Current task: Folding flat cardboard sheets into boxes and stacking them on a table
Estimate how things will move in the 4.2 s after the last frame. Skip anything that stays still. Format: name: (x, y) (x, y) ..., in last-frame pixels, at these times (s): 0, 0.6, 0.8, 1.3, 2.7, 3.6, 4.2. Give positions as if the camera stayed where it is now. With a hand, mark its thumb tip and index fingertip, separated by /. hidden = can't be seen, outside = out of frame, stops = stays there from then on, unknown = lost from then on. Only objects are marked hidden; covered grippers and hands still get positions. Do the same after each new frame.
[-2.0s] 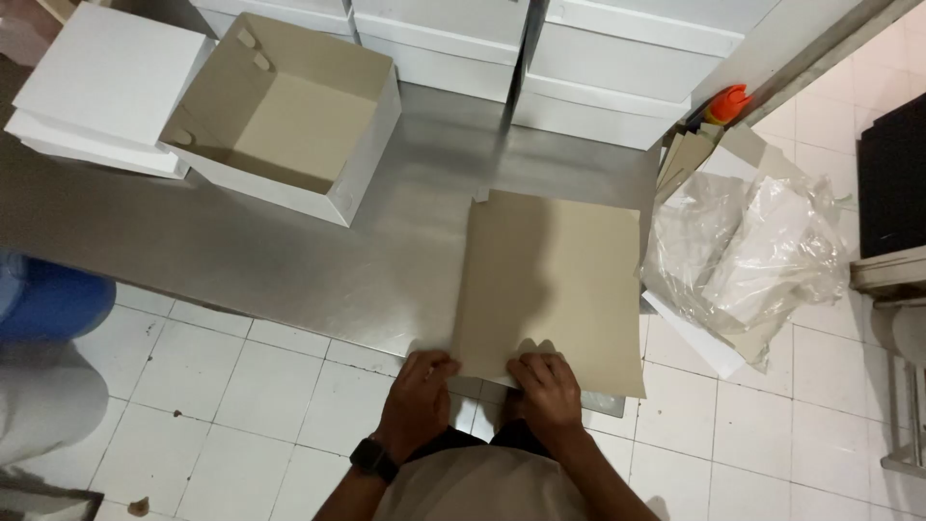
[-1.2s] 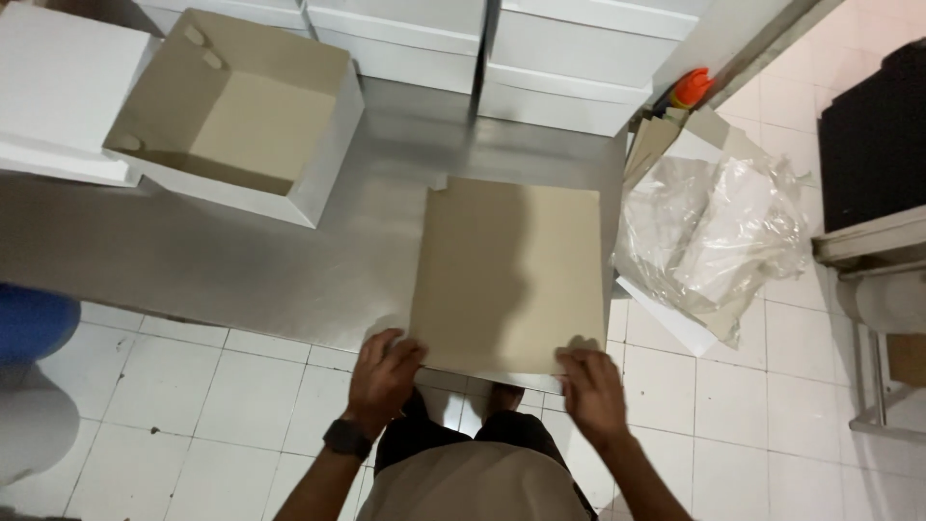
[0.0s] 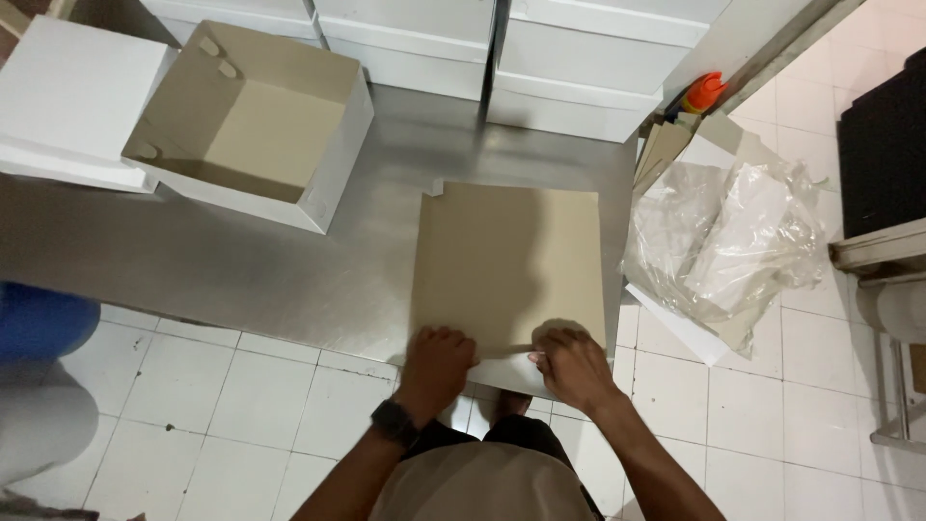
flat brown cardboard sheet with white backing: (508, 274) (511, 266) (514, 265) (497, 263) (501, 260) (488, 251) (487, 255)
left hand: (477, 360)/(467, 355) (483, 338)/(474, 328) (485, 346)/(485, 340) (472, 367)/(470, 344) (446, 384)/(429, 334) (428, 369)/(421, 336) (424, 379)/(423, 338)
right hand: (535, 353)/(536, 349) (516, 351)/(524, 319) (517, 353)/(515, 323) (480, 349)/(477, 322) (572, 347)/(570, 312) (449, 336)/(441, 317) (570, 337)/(568, 313)

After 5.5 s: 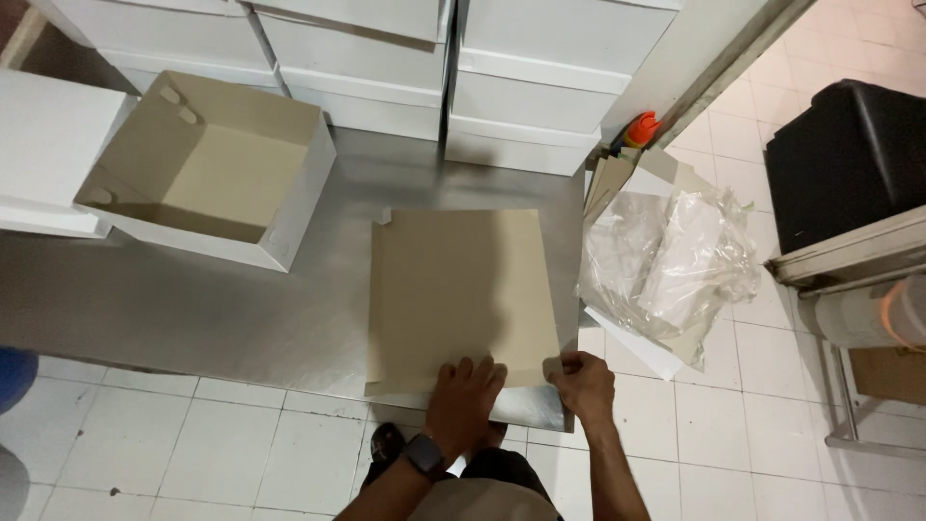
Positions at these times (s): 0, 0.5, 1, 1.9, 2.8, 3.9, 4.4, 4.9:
flat brown cardboard sheet with white backing: (462, 300) (462, 299) (462, 299) (453, 335) (464, 331) (476, 328) stops
left hand: (494, 434)/(500, 370) (493, 416)/(511, 359) (483, 395)/(498, 370) (405, 429)/(419, 391) (408, 456)/(410, 456) (435, 417)/(439, 406) (400, 421)/(419, 404) (474, 414)/(473, 402)
right hand: (549, 374)/(557, 363) (521, 402)/(541, 366) (593, 393)/(599, 388) (531, 399)/(513, 399) (500, 407)/(490, 404) (463, 421)/(454, 397) (546, 410)/(532, 399) (482, 433)/(480, 396)

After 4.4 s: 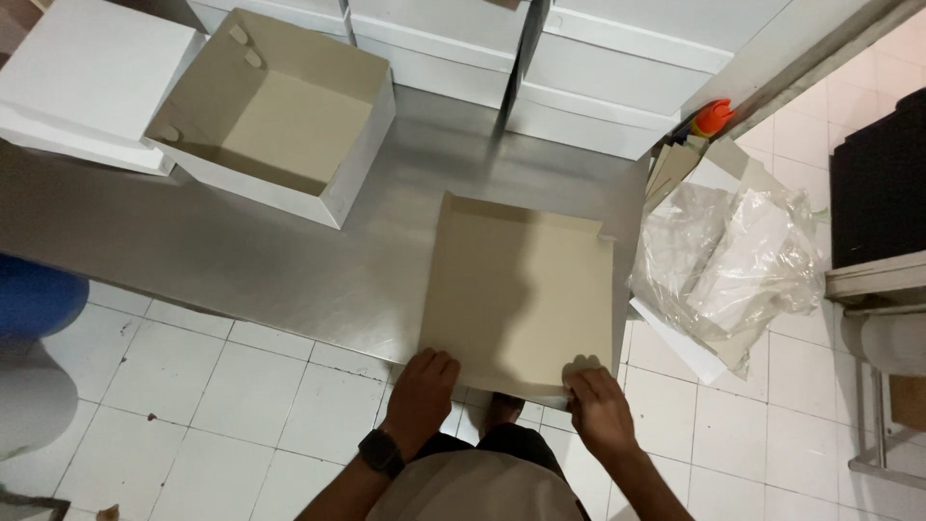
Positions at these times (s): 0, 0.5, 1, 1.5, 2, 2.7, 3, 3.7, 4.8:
flat brown cardboard sheet with white backing: (519, 300) (520, 302) (525, 296) (524, 294) (524, 302) (516, 290) (521, 280) stops
left hand: (433, 388)/(453, 374) (506, 391)/(507, 378) (453, 380)/(468, 376) (456, 376)/(467, 372) (492, 389)/(497, 379) (478, 368)/(478, 365) (484, 359)/(477, 353) (475, 354)/(484, 343) (481, 371)/(486, 346)
right hand: (579, 396)/(566, 383) (512, 410)/(515, 374) (574, 399)/(554, 374) (568, 400)/(563, 381) (552, 406)/(530, 379) (539, 378)/(542, 354) (544, 367)/(549, 337) (534, 353)/(542, 321) (496, 352)/(496, 295)

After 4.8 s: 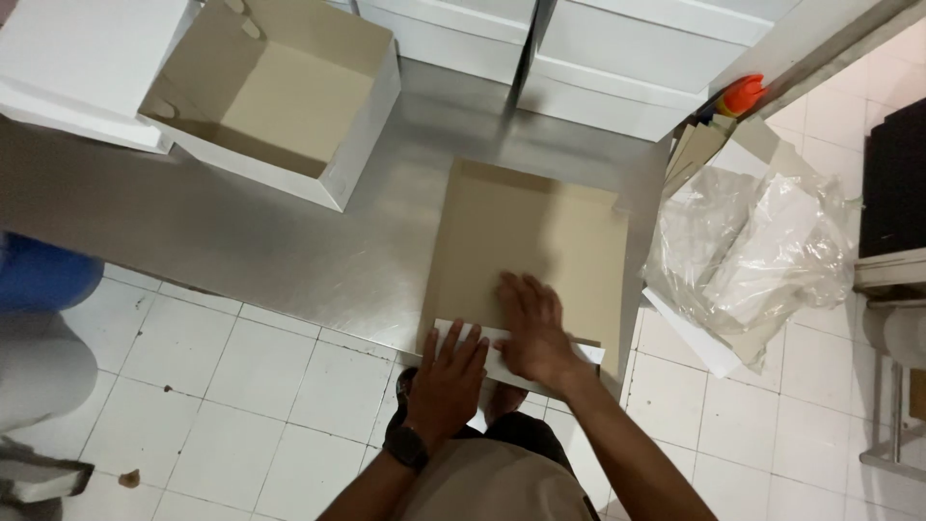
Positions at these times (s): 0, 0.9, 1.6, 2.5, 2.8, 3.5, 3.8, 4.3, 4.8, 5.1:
flat brown cardboard sheet with white backing: (528, 272) (523, 267) (525, 273) (495, 285) (495, 286) (560, 299) (552, 292) (540, 291) (544, 289) (540, 282)
left hand: (481, 366)/(487, 341) (487, 392)/(487, 343) (533, 383)/(551, 329) (511, 381)/(523, 383) (508, 382)/(523, 382) (491, 360)/(495, 368) (463, 348)/(473, 350) (467, 380)/(475, 366) (495, 425)/(500, 394) (468, 389)/(473, 384)
right hand: (498, 345)/(500, 288) (570, 354)/(587, 302) (605, 405)/(624, 362) (582, 384)/(588, 380) (575, 375)/(592, 367) (612, 397)/(606, 364) (608, 386)/(607, 364) (601, 383)/(618, 358) (601, 383)/(617, 354) (599, 391)/(613, 357)

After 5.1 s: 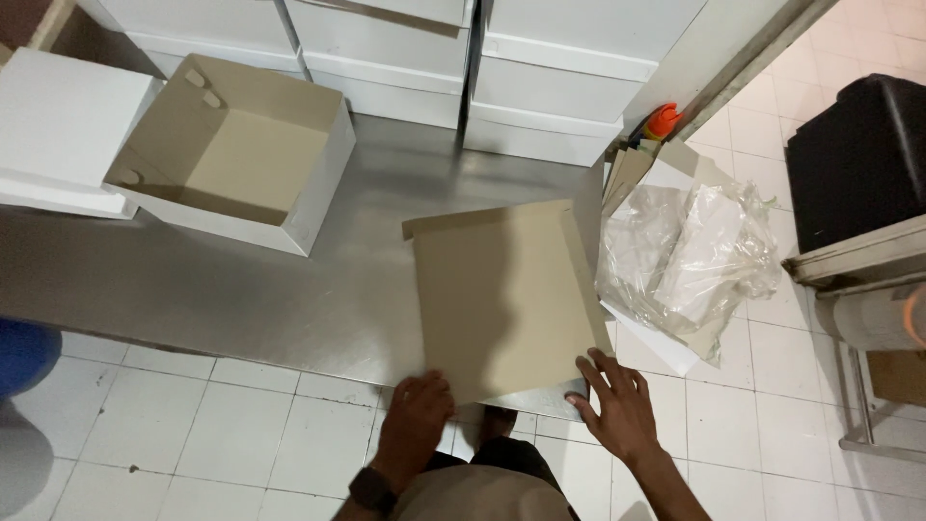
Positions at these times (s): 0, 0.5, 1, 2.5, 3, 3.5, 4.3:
flat brown cardboard sheet with white backing: (503, 300) (485, 290) (476, 288) (481, 286) stops
left hand: (448, 411)/(451, 405) (416, 379)/(416, 379) (400, 375)/(403, 377) (484, 369)/(487, 363) (403, 369)/(417, 354) (480, 373)/(479, 366) (437, 359)/(423, 360)
right hand: (571, 397)/(580, 363) (581, 376)/(565, 352) (555, 362)/(540, 348) (500, 368)/(494, 366) (560, 366)/(547, 348) (498, 375)/(491, 367) (550, 368)/(550, 350)

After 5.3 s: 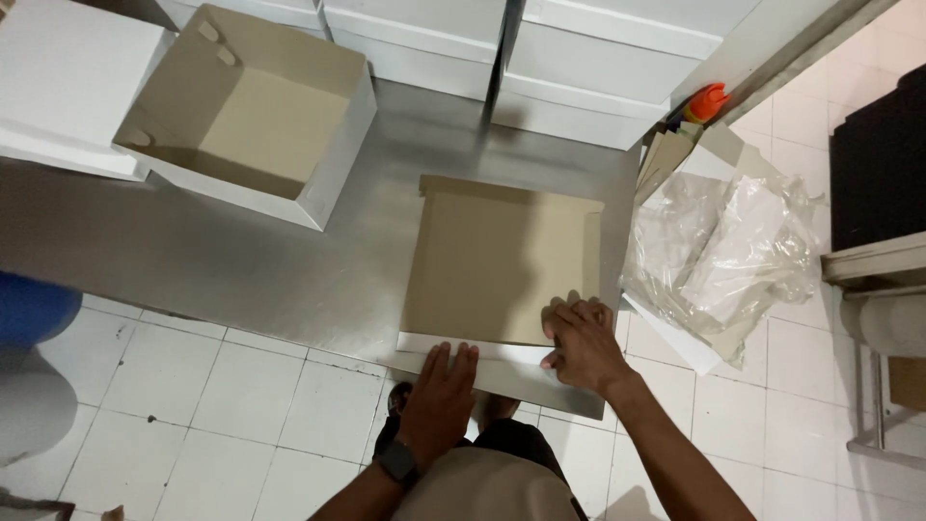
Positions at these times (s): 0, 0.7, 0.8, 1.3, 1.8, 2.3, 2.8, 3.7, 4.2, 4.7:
left hand: (468, 393)/(475, 350) (462, 393)/(473, 353) (462, 391)/(473, 352) (547, 400)/(551, 366) (546, 401)/(549, 363) (512, 396)/(514, 361) (445, 392)/(442, 347) (469, 377)/(487, 363) (481, 386)/(499, 370) (471, 391)/(498, 371)
right hand: (561, 366)/(557, 344) (527, 364)/(521, 329) (563, 365)/(556, 331) (567, 367)/(563, 334) (564, 368)/(563, 336) (573, 368)/(563, 336) (571, 368)/(565, 341) (597, 380)/(610, 375) (577, 315)/(590, 303) (556, 318)/(577, 290)

